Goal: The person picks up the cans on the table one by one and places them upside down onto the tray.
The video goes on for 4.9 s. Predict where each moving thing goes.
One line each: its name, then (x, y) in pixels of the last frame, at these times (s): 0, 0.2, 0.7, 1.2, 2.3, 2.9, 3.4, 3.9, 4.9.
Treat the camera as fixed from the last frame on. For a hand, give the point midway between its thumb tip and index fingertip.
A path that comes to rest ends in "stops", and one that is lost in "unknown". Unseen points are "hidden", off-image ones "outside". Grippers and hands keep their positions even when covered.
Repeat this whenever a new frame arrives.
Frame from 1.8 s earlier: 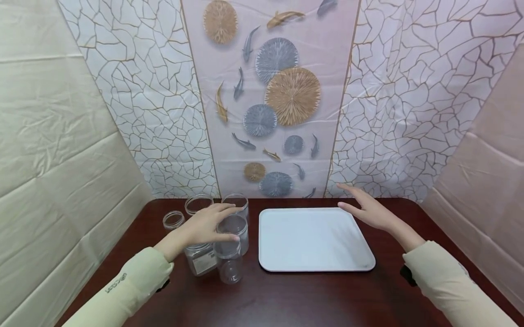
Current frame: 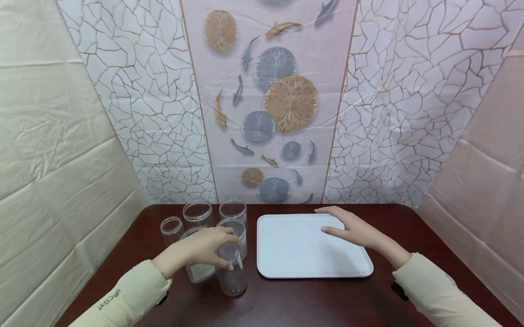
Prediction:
tall slim clear plastic jar: (230, 269) (237, 268) (248, 252) (259, 223) (285, 178) (291, 178) (295, 180) (306, 183) (318, 180)
left hand: (243, 257) (246, 255) (256, 237) (260, 210) (268, 170) (272, 171) (276, 177) (279, 192) (286, 234)
right hand: (323, 218) (321, 218) (320, 217) (323, 206) (320, 174) (321, 169) (325, 169) (334, 170) (342, 163)

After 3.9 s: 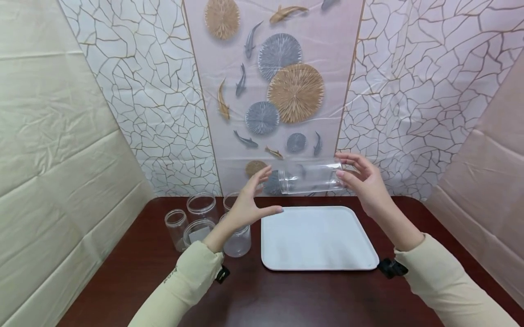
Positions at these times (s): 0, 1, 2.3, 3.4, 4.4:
tall slim clear plastic jar: (311, 177) (324, 173) (334, 180) (340, 190) (341, 202)
left hand: (283, 185) (290, 228) (281, 244) (276, 245) (276, 245)
right hand: (340, 164) (349, 156) (337, 162) (340, 175) (341, 188)

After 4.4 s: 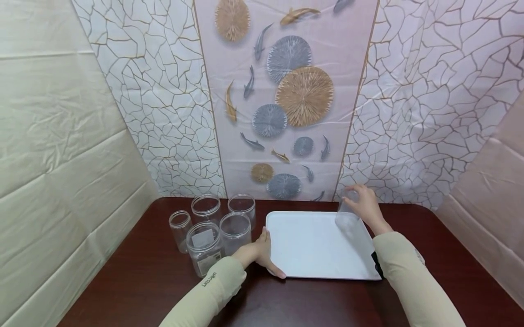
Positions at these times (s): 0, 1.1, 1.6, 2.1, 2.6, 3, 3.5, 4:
left hand: (281, 250) (281, 251) (281, 251) (281, 252) (284, 253) (283, 255) (282, 258) (265, 237)
right hand: (349, 193) (350, 194) (349, 194) (350, 193) (352, 186) (351, 181) (352, 179) (355, 189)

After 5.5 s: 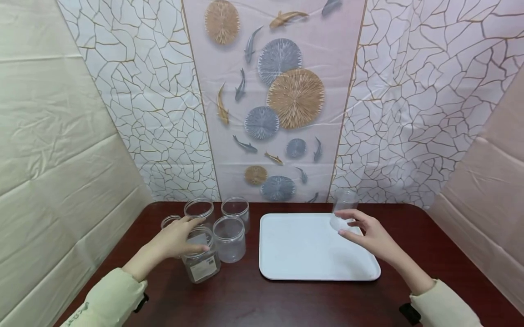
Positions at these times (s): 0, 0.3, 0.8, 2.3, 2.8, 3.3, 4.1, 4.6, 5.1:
square clear jar with label: (200, 255) (200, 255) (199, 255) (236, 239) (250, 212) (265, 186) (291, 175) (300, 178) (299, 183)
left hand: (213, 233) (214, 237) (213, 241) (237, 229) (245, 204) (251, 181) (269, 166) (277, 169) (276, 176)
right hand: (340, 222) (336, 223) (335, 224) (334, 220) (334, 215) (332, 202) (328, 168) (332, 165) (328, 167)

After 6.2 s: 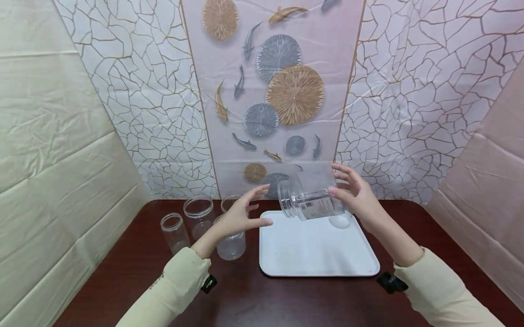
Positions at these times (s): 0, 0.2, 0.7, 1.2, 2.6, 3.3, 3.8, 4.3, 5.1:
square clear jar with label: (313, 193) (315, 195) (322, 201) (329, 205) (338, 219) (343, 224) (349, 229) (352, 236) (354, 237)
left hand: (275, 202) (276, 208) (280, 222) (283, 242) (278, 252) (275, 252) stops
right hand: (333, 175) (334, 176) (338, 182) (339, 187) (341, 204) (342, 209) (344, 214) (345, 223) (347, 225)

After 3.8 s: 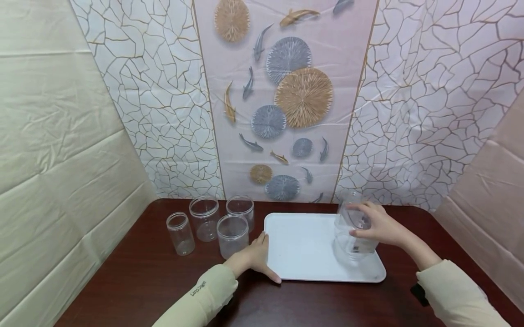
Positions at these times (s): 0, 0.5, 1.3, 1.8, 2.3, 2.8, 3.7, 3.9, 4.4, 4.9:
left hand: (279, 255) (278, 254) (279, 255) (279, 255) (280, 255) (285, 251) (278, 234) (274, 229) (260, 222) (251, 221)
right hand: (351, 218) (352, 227) (354, 229) (354, 229) (354, 229) (354, 229) (344, 219) (344, 213) (345, 207) (342, 209)

